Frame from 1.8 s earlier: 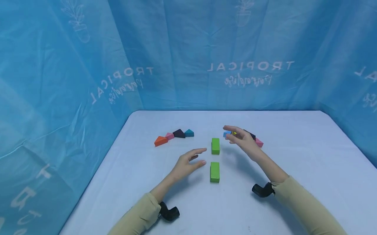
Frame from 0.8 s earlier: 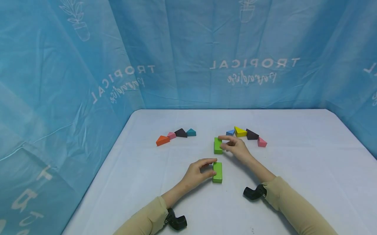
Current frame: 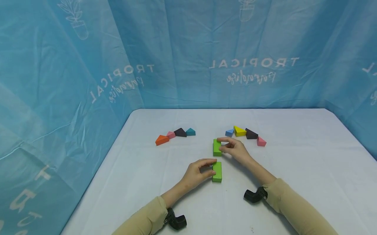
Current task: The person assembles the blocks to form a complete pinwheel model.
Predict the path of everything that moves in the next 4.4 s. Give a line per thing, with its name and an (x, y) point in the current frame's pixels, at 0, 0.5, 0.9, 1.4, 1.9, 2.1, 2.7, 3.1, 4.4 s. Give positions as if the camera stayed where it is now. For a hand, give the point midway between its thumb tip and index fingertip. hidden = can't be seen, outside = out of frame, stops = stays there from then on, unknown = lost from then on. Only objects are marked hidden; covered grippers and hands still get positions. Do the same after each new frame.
green rectangular block: (217, 148) (216, 152) (216, 153) stops
pink triangular block: (261, 142) (261, 142) (261, 142) (261, 142) (261, 142) (261, 142) (261, 142) (262, 142) (253, 129)
right hand: (214, 143) (213, 148) (213, 151) (214, 153) (228, 139) (251, 131) (258, 137) (256, 141) (248, 128)

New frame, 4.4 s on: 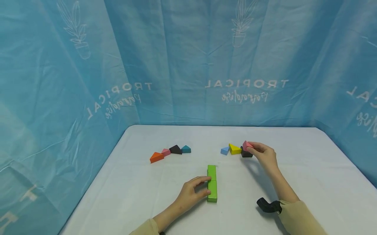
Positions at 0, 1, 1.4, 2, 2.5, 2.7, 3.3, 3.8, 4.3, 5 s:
pink triangular block: (247, 146) (211, 153) (211, 157) (212, 157) (211, 161) stops
right hand: (243, 144) (207, 152) (207, 155) (207, 153) (206, 158) (205, 160) (208, 157) (244, 143) (241, 150) (242, 147)

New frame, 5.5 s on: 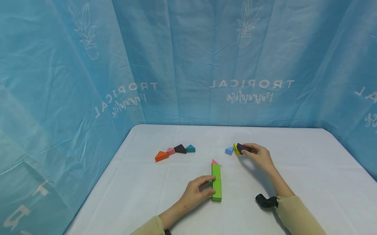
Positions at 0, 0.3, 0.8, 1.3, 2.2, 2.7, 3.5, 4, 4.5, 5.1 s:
dark brown block: (242, 148) (237, 150) (229, 153) (221, 157) (219, 160) stops
light blue triangular block: (229, 151) (229, 151) (229, 151) (229, 151) (229, 151) (229, 151) (229, 151) (229, 150) (229, 150) (216, 153)
yellow triangular block: (236, 149) (236, 149) (236, 149) (236, 149) (236, 149) (236, 149) (237, 145) (242, 143) stops
right hand: (238, 147) (233, 149) (225, 152) (218, 156) (217, 157) (216, 158) (230, 149) (228, 147) (227, 147) (214, 149)

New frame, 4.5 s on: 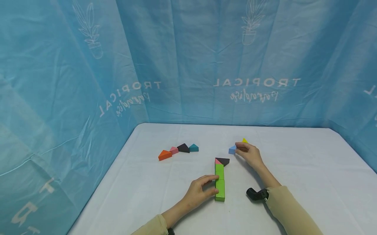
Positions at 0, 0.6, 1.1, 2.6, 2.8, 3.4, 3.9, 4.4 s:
light blue triangular block: (233, 149) (220, 152) stops
right hand: (231, 147) (217, 149) (217, 149) (230, 140) (244, 136) (242, 142) stops

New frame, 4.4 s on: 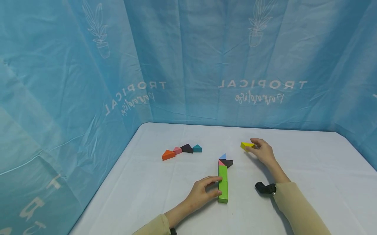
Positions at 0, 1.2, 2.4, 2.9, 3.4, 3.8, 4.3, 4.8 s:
yellow triangular block: (247, 146) (246, 146) (222, 146) (220, 150) stops
right hand: (243, 143) (245, 143) (220, 142) (217, 145) (218, 143) (217, 142) (216, 145) (216, 147)

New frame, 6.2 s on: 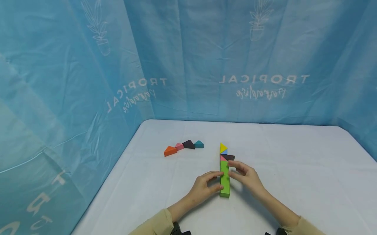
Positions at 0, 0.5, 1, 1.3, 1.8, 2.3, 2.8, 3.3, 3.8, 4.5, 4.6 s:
teal triangular block: (199, 144) (199, 144) (199, 144) (199, 144) (199, 143) (201, 144) (202, 146) (214, 148) (215, 150) stops
left hand: (219, 179) (219, 179) (204, 160) (192, 151) (192, 142) (197, 142) (199, 144) (211, 146) stops

